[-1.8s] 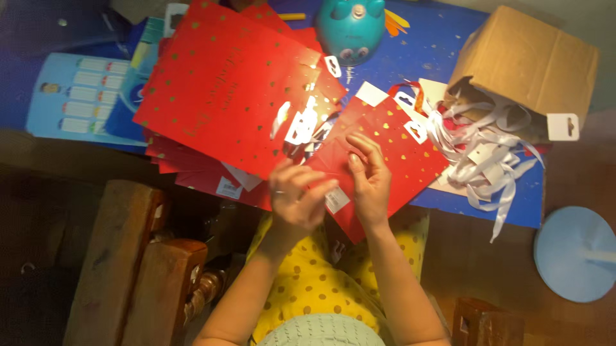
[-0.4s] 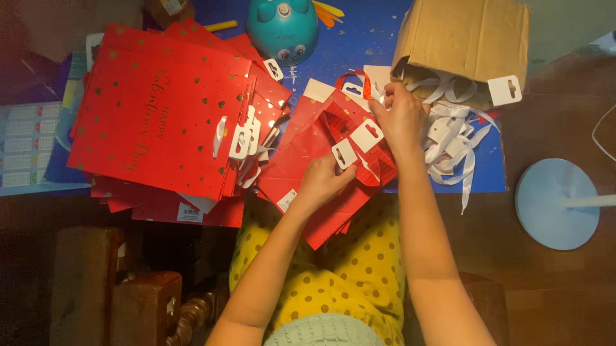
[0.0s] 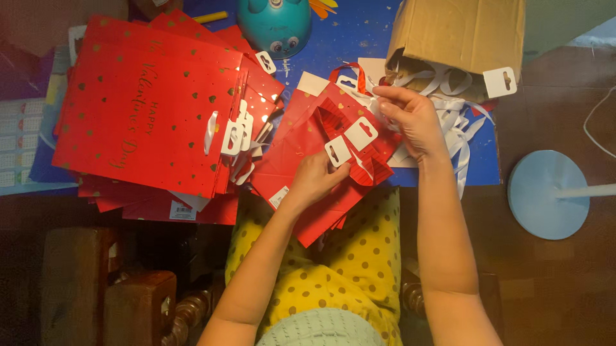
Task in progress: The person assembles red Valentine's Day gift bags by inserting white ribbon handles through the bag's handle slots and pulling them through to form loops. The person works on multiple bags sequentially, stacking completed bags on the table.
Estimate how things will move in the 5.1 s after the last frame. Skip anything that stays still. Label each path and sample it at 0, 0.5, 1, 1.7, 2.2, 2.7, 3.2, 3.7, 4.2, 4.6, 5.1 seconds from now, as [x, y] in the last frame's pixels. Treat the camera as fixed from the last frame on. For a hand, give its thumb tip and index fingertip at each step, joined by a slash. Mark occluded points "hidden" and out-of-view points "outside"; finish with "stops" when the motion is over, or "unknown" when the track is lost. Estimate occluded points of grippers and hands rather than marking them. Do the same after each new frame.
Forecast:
red Valentine's gift bag: [322, 173] [325, 186] [323, 214] [308, 233] [305, 233] [311, 230] [336, 224] [346, 223] [340, 222] [344, 225] [345, 232]
white ribbon handle: [377, 104] [383, 147] [362, 192] [346, 220] [340, 228] [343, 223] [372, 217] [348, 218] [339, 217] [346, 216] [348, 218]
left hand: [347, 165]/[343, 164] [357, 179]/[352, 168] [355, 214]/[350, 201] [336, 233]/[333, 218] [333, 231]/[332, 218] [347, 232]/[342, 222] [365, 221]/[363, 221] [314, 220]/[316, 219] [290, 202]/[297, 199] [304, 192]/[311, 187] [306, 190]/[311, 184]
right hand: [380, 104]/[375, 89] [377, 163]/[369, 145] [362, 196]/[362, 190] [354, 225]/[348, 216] [349, 228]/[347, 224] [352, 219]/[354, 215] [383, 217]/[384, 209] [388, 213]/[392, 211] [388, 215]/[387, 183] [385, 221]/[379, 218] [386, 234]/[385, 233]

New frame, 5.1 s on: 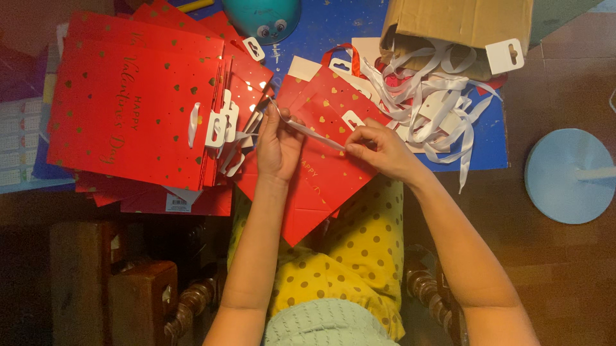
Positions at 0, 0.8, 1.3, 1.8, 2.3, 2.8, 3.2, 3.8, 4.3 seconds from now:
red Valentine's gift bag: [318, 159] [290, 185] [296, 181] [299, 177] [307, 181] [312, 170] [306, 166] [307, 159] [304, 152]
white ribbon handle: [312, 134] [311, 176] [318, 175] [311, 161] [336, 151] [346, 136] [345, 137] [341, 138] [345, 157]
left hand: [268, 105]/[275, 101] [301, 137]/[291, 131] [316, 132]/[307, 128] [310, 127]/[314, 123] [327, 142]/[329, 131] [332, 134]/[333, 106] [332, 121]/[335, 109] [323, 122]/[324, 115] [330, 134]/[333, 125]
right hand: [349, 149]/[350, 150] [330, 147]/[320, 129] [340, 142]/[327, 131] [334, 130]/[331, 124] [365, 103]/[361, 101] [390, 90]/[384, 88] [385, 89]/[381, 86] [369, 155]/[348, 130] [360, 163]/[343, 147]

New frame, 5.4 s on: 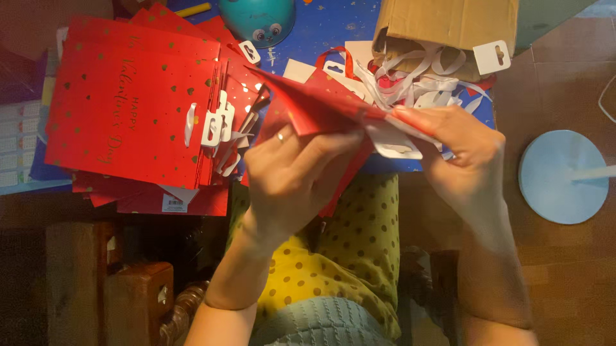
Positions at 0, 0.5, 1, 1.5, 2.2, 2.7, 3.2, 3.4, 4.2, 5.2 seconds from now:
red Valentine's gift bag: [322, 108] [288, 112] [292, 107] [314, 109] [319, 114] [321, 114] [323, 112] [321, 112] [321, 128] [305, 132]
white ribbon handle: hidden hidden [349, 80] [366, 101] [357, 174] [347, 172] [339, 168] [337, 163] [314, 168] [327, 172]
left hand: [351, 143]/[347, 137] [318, 187]/[307, 161] [309, 154]/[302, 154] [331, 151]/[328, 153] [330, 161]/[329, 159] [330, 171]/[336, 156] [334, 171]/[335, 161] [335, 171]/[336, 165] [280, 151]/[282, 150] [337, 160]/[334, 154]
right hand: [419, 150]/[405, 107] [344, 165]/[321, 155] [345, 74]/[346, 70] [380, 102]/[375, 96] [348, 174]/[356, 173] [345, 174]/[346, 167] [353, 172]/[349, 167] [352, 173]/[351, 169] [356, 184]/[349, 162] [343, 186]/[340, 160]

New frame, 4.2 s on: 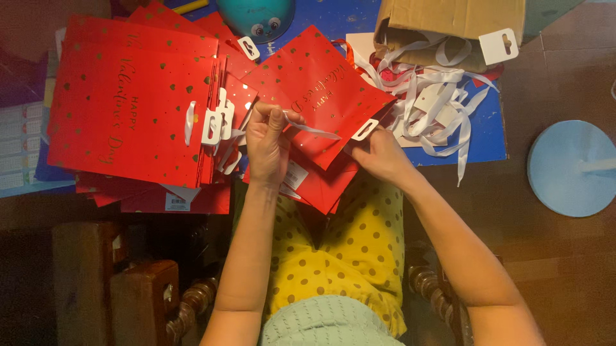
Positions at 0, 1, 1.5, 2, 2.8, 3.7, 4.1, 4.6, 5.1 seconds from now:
red Valentine's gift bag: [318, 94] [302, 98] [295, 99] [288, 98] [283, 98] [281, 93] [275, 90] [272, 83] [268, 82]
white ribbon handle: [310, 129] [324, 137] hidden hidden [299, 132] [305, 128] [302, 123] [303, 119] [298, 120]
left hand: [276, 111]/[279, 112] [333, 125]/[331, 119] [325, 128]/[327, 128] [327, 132]/[321, 130] [290, 111]/[311, 115] [309, 132]/[311, 116] [298, 127]/[300, 110] [295, 120]/[289, 102] [279, 130]/[288, 109]
right hand: [353, 150]/[347, 129] [340, 151]/[337, 127] [332, 155]/[338, 132] [339, 137]/[341, 141] [337, 130]/[338, 132] [339, 117]/[343, 125] [325, 123]/[322, 115] [324, 121]/[330, 121] [323, 120]/[325, 121]

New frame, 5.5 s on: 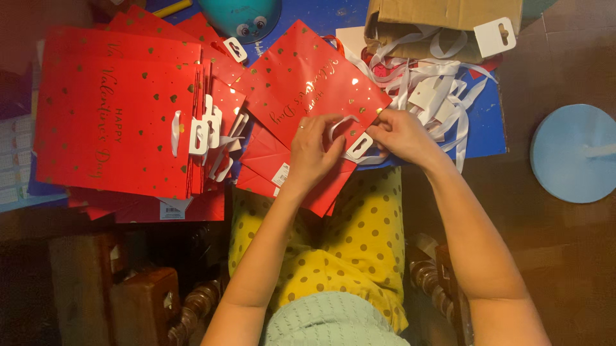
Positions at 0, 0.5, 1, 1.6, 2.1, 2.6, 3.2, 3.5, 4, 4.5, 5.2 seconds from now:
red Valentine's gift bag: [311, 89] [313, 88] [320, 92] [330, 90] [332, 97] [354, 108] [367, 110] [352, 110] [395, 68] [146, 130] [168, 145]
red Valentine's gift bag: [279, 161] [279, 161] [279, 161] [279, 161] [279, 161] [279, 161] [279, 161] [279, 161] [279, 161] [279, 161] [345, 148]
white ribbon handle: [340, 124] [349, 131] [355, 131] [355, 124] [357, 121] [367, 125] [367, 124] [379, 143] [424, 131] [226, 136] [219, 150]
left hand: [342, 137]/[338, 117] [350, 141]/[344, 116] [353, 160]/[349, 119] [340, 139]/[336, 124] [341, 141]/[339, 133] [345, 150]/[346, 144] [353, 155]/[352, 153] [386, 176]/[392, 174] [357, 179]/[351, 169] [234, 194]/[201, 174] [378, 188]/[379, 166]
right hand: [367, 131]/[375, 138] [397, 115]/[395, 128] [404, 97]/[398, 107] [409, 100]/[406, 105] [364, 165]/[356, 156] [378, 147]/[373, 141] [456, 128]/[471, 70] [407, 122]/[415, 85] [477, 102]/[492, 66] [272, 93]/[267, 54] [385, 142]/[402, 103]

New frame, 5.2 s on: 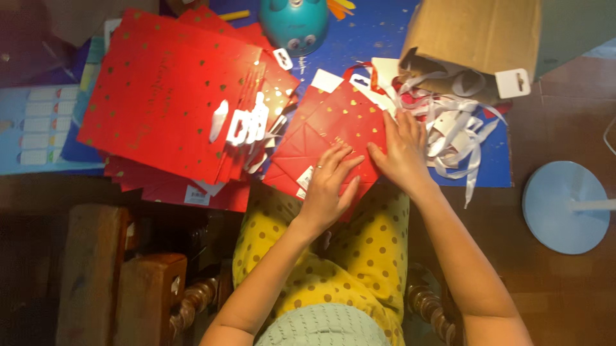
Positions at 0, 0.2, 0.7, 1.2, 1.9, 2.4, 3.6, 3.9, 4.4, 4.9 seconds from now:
red Valentine's gift bag: [332, 139] [339, 142] [348, 149] [341, 151] [348, 146] [358, 151] [360, 148] [359, 154] [353, 155] [353, 157]
white ribbon handle: hidden hidden [401, 121] [368, 142] [398, 124] [390, 135] [375, 141] [353, 131] [348, 133] [348, 140]
left hand: [357, 179]/[360, 157] [362, 165]/[364, 148] [348, 142]/[351, 135] [357, 132]/[350, 132] [362, 141]/[361, 137] [372, 150]/[368, 148] [360, 145]/[360, 146] [314, 124]/[322, 124] [306, 112]/[316, 110] [310, 107]/[316, 108]
right hand: [370, 145]/[388, 112] [370, 152]/[378, 116] [398, 130]/[399, 109] [374, 144]/[369, 135] [410, 125]/[399, 118] [390, 140]/[392, 132] [390, 136]/[392, 134] [389, 139]/[390, 143] [387, 148]/[383, 118] [386, 151]/[378, 149]

